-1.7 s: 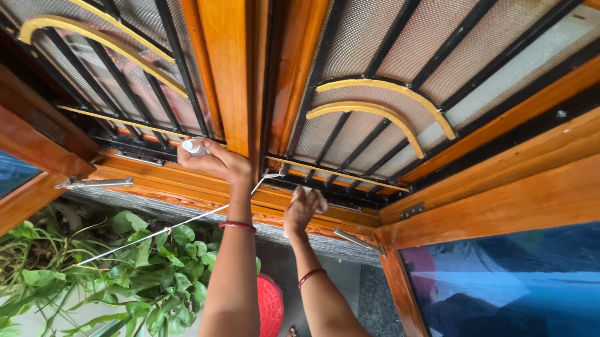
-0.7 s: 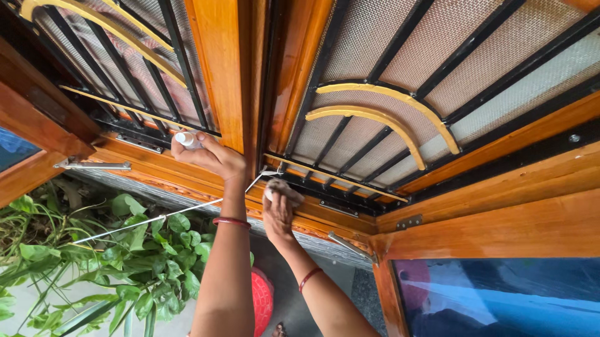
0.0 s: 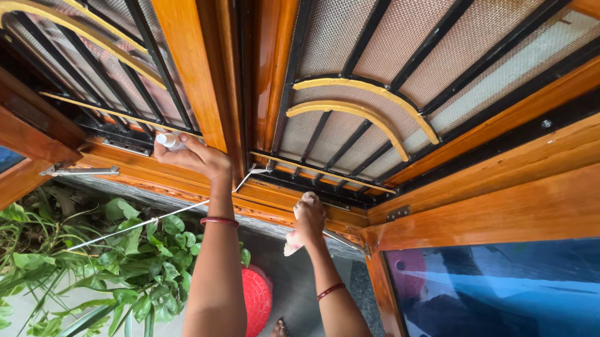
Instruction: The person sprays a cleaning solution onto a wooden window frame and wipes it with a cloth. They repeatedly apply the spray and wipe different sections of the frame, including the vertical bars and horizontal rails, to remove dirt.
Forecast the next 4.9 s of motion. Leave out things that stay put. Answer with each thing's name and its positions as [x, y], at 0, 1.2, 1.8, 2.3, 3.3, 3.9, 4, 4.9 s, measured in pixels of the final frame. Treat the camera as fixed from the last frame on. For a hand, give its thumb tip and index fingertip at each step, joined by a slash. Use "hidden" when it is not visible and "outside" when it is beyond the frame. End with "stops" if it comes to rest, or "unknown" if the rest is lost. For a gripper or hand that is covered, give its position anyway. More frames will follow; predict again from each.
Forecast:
white floral cloth: [300, 223] [331, 231] [292, 214] [289, 223] [266, 204] [221, 41] [232, 57] [244, 177]
right hand: [298, 209]/[299, 205] [331, 214]/[334, 215] [279, 210]/[283, 198] [292, 228]/[304, 214] [275, 206]/[272, 187] [225, 60]/[218, 11] [232, 73]/[226, 38] [247, 163]/[243, 163]

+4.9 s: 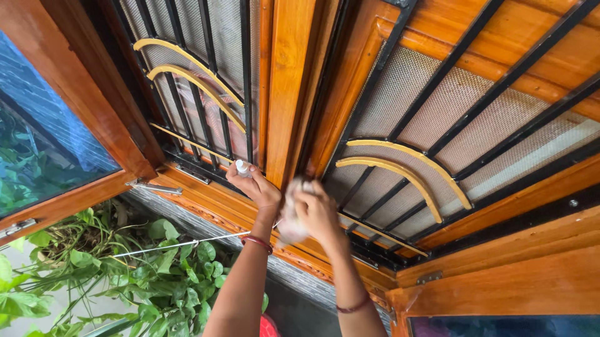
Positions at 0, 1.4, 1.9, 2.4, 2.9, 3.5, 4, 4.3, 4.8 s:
white floral cloth: [295, 211] [308, 158] [336, 103] [317, 130] [305, 163] [305, 192] [304, 168] [299, 183] [296, 194]
right hand: [300, 200]/[296, 199] [288, 174]/[300, 157] [315, 122]/[338, 103] [292, 147]/[311, 123] [284, 178]/[298, 159] [310, 195]/[322, 174] [296, 180]/[301, 160] [292, 195]/[294, 178] [287, 205]/[289, 189]

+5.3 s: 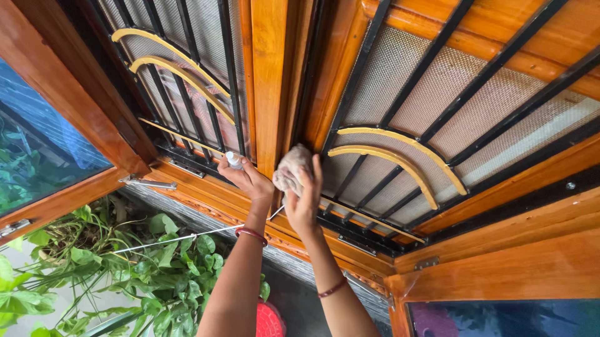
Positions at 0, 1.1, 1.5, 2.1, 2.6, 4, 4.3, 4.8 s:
white floral cloth: [292, 169] [278, 211] [298, 237] [357, 234] [359, 254] [356, 239] [314, 221] [312, 206]
right hand: [295, 186]/[303, 171] [273, 219]/[277, 203] [298, 254]/[297, 235] [349, 245]/[346, 226] [362, 254]/[358, 244] [363, 234]/[379, 223] [317, 223]/[332, 201] [312, 223]/[312, 192]

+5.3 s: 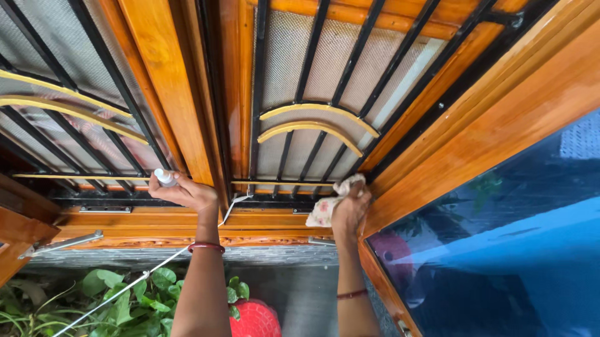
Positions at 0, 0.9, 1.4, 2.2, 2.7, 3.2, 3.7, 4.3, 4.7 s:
white floral cloth: [334, 202] [458, 106] [412, 143] [369, 188] [361, 181] [394, 126] [416, 124] [376, 171] [366, 181]
right hand: [349, 191]/[361, 179] [422, 125]/[437, 112] [396, 154]/[413, 135] [361, 189]/[365, 182] [352, 188]/[357, 178] [413, 112]/[444, 87] [403, 130]/[422, 105] [366, 184]/[370, 161] [368, 189]/[364, 170]

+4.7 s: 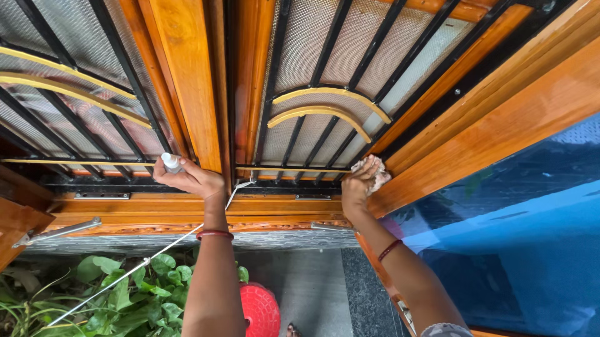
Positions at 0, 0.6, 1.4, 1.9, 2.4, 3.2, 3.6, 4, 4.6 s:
small white spray bottle: [172, 163] [169, 165] [163, 165] [168, 166] [168, 169] [172, 165] [158, 167] [115, 249] [71, 303]
white floral cloth: [372, 172] [326, 186] [230, 195] [317, 203] [308, 201] [238, 201] [242, 228] [157, 46] [203, 167]
left hand: [180, 159]/[164, 157] [177, 162]/[157, 160] [169, 160]/[152, 159] [174, 162]/[155, 160] [174, 163]/[158, 163] [176, 162]/[161, 160] [167, 164]/[149, 162] [123, 241]/[101, 245] [79, 293]/[59, 301]
right hand: [375, 180]/[370, 161] [329, 195]/[338, 179] [228, 209]/[225, 198] [320, 205]/[332, 193] [311, 192]/[313, 191] [220, 218]/[224, 206] [248, 224]/[237, 217] [181, 77]/[190, 33] [202, 182]/[216, 161]

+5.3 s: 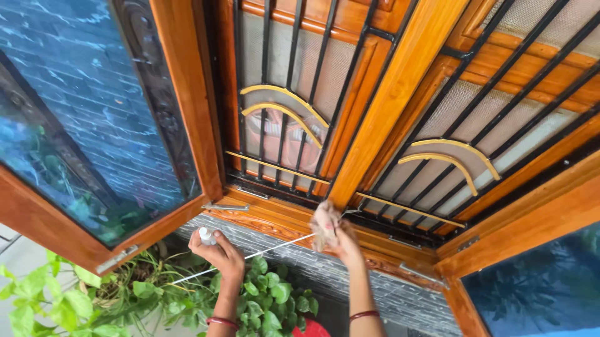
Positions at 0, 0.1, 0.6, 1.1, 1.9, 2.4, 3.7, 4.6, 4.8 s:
small white spray bottle: [207, 237] [199, 230] [191, 177] [225, 179] [213, 165] [214, 188] [220, 181] [227, 187] [226, 190]
white floral cloth: [325, 226] [345, 198] [411, 55] [408, 58] [418, 73] [401, 78] [368, 202] [292, 235] [292, 239]
left hand: [217, 232]/[200, 229] [208, 228]/[185, 223] [200, 182]/[181, 162] [235, 173]/[218, 147] [223, 164]/[210, 150] [221, 183]/[206, 172] [227, 182]/[221, 167] [234, 188]/[231, 171] [233, 189]/[231, 175]
right hand: [328, 232]/[332, 217] [349, 204]/[356, 188] [383, 79]/[393, 53] [385, 83]/[389, 60] [396, 99]/[405, 76] [391, 103]/[404, 77] [354, 205]/[362, 207] [295, 243]/[299, 232] [295, 246]/[298, 236]

